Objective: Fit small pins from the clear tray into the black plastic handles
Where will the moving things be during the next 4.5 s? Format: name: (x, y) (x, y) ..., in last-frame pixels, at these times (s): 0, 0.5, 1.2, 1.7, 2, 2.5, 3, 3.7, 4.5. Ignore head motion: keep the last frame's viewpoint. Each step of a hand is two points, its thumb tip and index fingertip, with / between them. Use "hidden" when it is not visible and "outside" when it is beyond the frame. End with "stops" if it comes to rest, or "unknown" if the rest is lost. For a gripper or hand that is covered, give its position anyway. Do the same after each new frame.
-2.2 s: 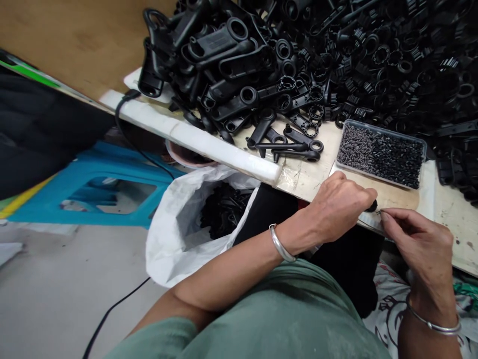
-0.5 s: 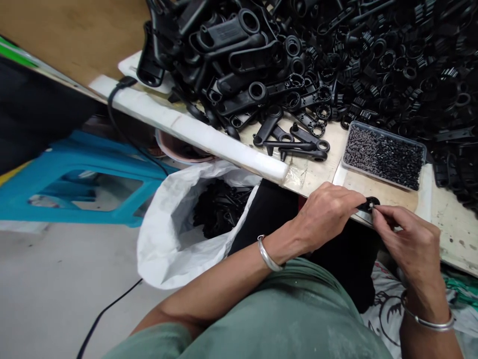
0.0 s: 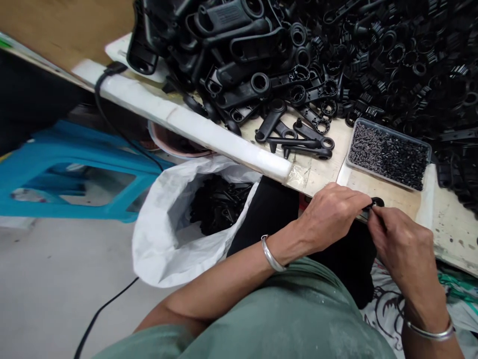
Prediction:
black plastic handle: (372, 203) (371, 203) (367, 205) (384, 208) (379, 213) (461, 205) (444, 170) hidden hidden
black plastic handle: (290, 142) (290, 142) (290, 142) (290, 142) (290, 142) (314, 151) (313, 144) (355, 166) (354, 192)
left hand: (359, 205)/(365, 208) (358, 206)/(366, 210) (361, 206)/(369, 204) (376, 217)/(381, 217) (381, 224)/(384, 224) (321, 157)/(328, 152) (306, 145)/(317, 141) (356, 175)/(357, 174) (344, 196)/(349, 192)
right hand: (372, 214)/(368, 216) (375, 208)/(371, 212) (370, 207)/(371, 216) (383, 210)/(390, 195) (382, 212)/(386, 198) (471, 200)/outside (458, 165)/(452, 150) (405, 172)/(399, 164) (395, 165)/(388, 159)

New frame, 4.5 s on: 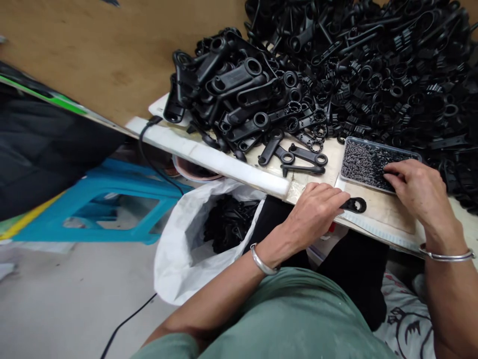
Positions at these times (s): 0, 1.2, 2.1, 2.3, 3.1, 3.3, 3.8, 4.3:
left hand: (341, 208)/(345, 204) (347, 211)/(346, 209) (357, 229)/(360, 216) (351, 223)/(359, 212) (344, 195)/(357, 193) (346, 178)/(351, 186) (382, 178)/(376, 187) (368, 173)/(379, 177)
right hand: (388, 174)/(382, 169) (364, 216)/(361, 207) (357, 213)/(365, 197) (359, 214)/(365, 198) (383, 178)/(378, 174) (380, 172)/(375, 172) (395, 177)/(388, 176) (392, 190)/(394, 184)

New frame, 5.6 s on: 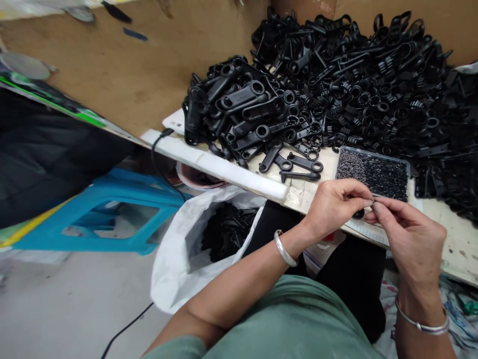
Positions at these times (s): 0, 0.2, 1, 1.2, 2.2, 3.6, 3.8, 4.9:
black plastic handle: (356, 212) (356, 212) (347, 207) (345, 205) (350, 206) stops
small pin: (373, 200) (375, 204) (370, 209) (377, 211) (386, 210) (384, 207) (383, 208) (376, 186)
left hand: (373, 203)/(373, 203) (372, 206)/(374, 206) (343, 201)/(346, 202) (334, 195)/(338, 196) (366, 173)/(359, 183) (360, 170)/(356, 179) (360, 166)/(356, 172) (369, 184)/(373, 177)
right hand: (374, 204)/(373, 197) (374, 205)/(372, 198) (371, 210)/(370, 209) (375, 212)/(375, 211) (385, 211)/(385, 207) (383, 209)/(383, 208) (382, 209)/(382, 208) (379, 186)/(380, 183)

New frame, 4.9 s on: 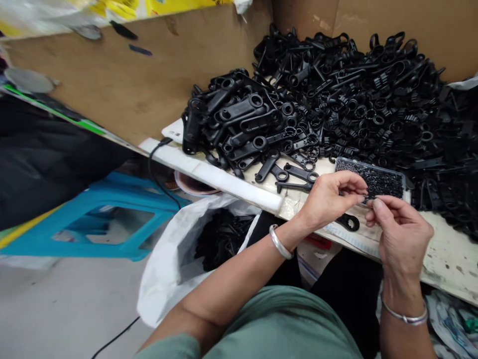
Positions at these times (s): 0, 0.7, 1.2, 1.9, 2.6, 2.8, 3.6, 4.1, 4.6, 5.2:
small pin: (370, 199) (365, 186) (367, 184) (368, 191) (365, 197) (363, 199) (358, 228) (350, 224) (352, 224) hidden
left hand: (363, 197)/(367, 191) (366, 187)/(361, 183) (359, 182)/(370, 175) (364, 192)/(368, 177) (362, 200)/(368, 188) (359, 201)/(365, 190) (335, 225)/(341, 219) (337, 225)/(342, 215) (335, 225)/(346, 228) (336, 228)/(348, 229)
right hand: (373, 200)/(374, 197) (364, 188)/(368, 185) (367, 183)/(371, 181) (367, 194)/(372, 191) (365, 200)/(366, 196) (361, 202)/(361, 198) (361, 230)/(359, 231) (349, 228)/(349, 227) (352, 226)/(351, 227) (354, 224)/(353, 226)

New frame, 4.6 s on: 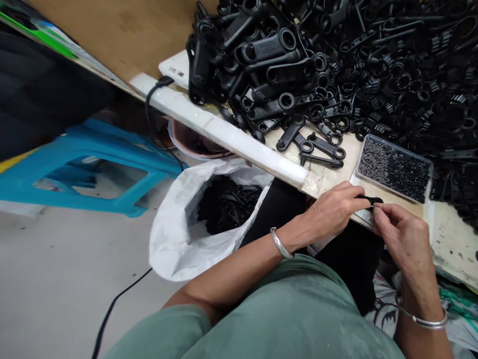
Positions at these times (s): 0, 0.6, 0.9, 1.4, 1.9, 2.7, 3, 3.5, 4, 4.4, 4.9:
black plastic handle: (368, 201) (366, 201) (367, 201) (366, 204) (367, 203) (368, 199) (372, 201) (387, 207) (384, 207) (391, 206) (470, 206)
left hand: (359, 206)/(367, 210) (358, 209)/(367, 211) (358, 210)/(366, 211) (357, 201)/(369, 204) (360, 203)/(369, 205) (357, 206)/(361, 213) (355, 203)/(369, 209) (372, 215)/(379, 214) (371, 217)/(379, 215) (372, 219)/(390, 213) (347, 199)/(361, 196)
right hand: (374, 209)/(369, 209) (375, 207)/(371, 208) (375, 206)/(370, 210) (380, 210)/(373, 216) (379, 209)/(372, 211) (372, 206)/(376, 221) (390, 206)/(385, 204) (400, 212)/(396, 200) (399, 212)/(396, 201) (401, 208)/(397, 196) outside

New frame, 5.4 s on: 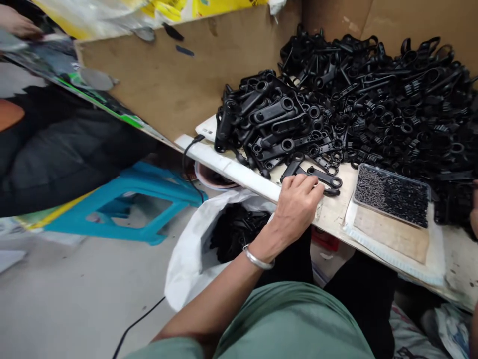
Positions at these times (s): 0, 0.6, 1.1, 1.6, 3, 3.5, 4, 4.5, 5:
black plastic handle: (323, 190) (357, 218) (369, 228) (373, 235) (356, 224) stops
left hand: (321, 192)/(321, 193) (351, 224)/(349, 225) (367, 235)/(360, 240) (372, 243)/(364, 248) (378, 191)/(374, 198) (376, 191)/(372, 199) (375, 187)/(374, 197) (381, 193)/(387, 193) (390, 198)/(390, 193)

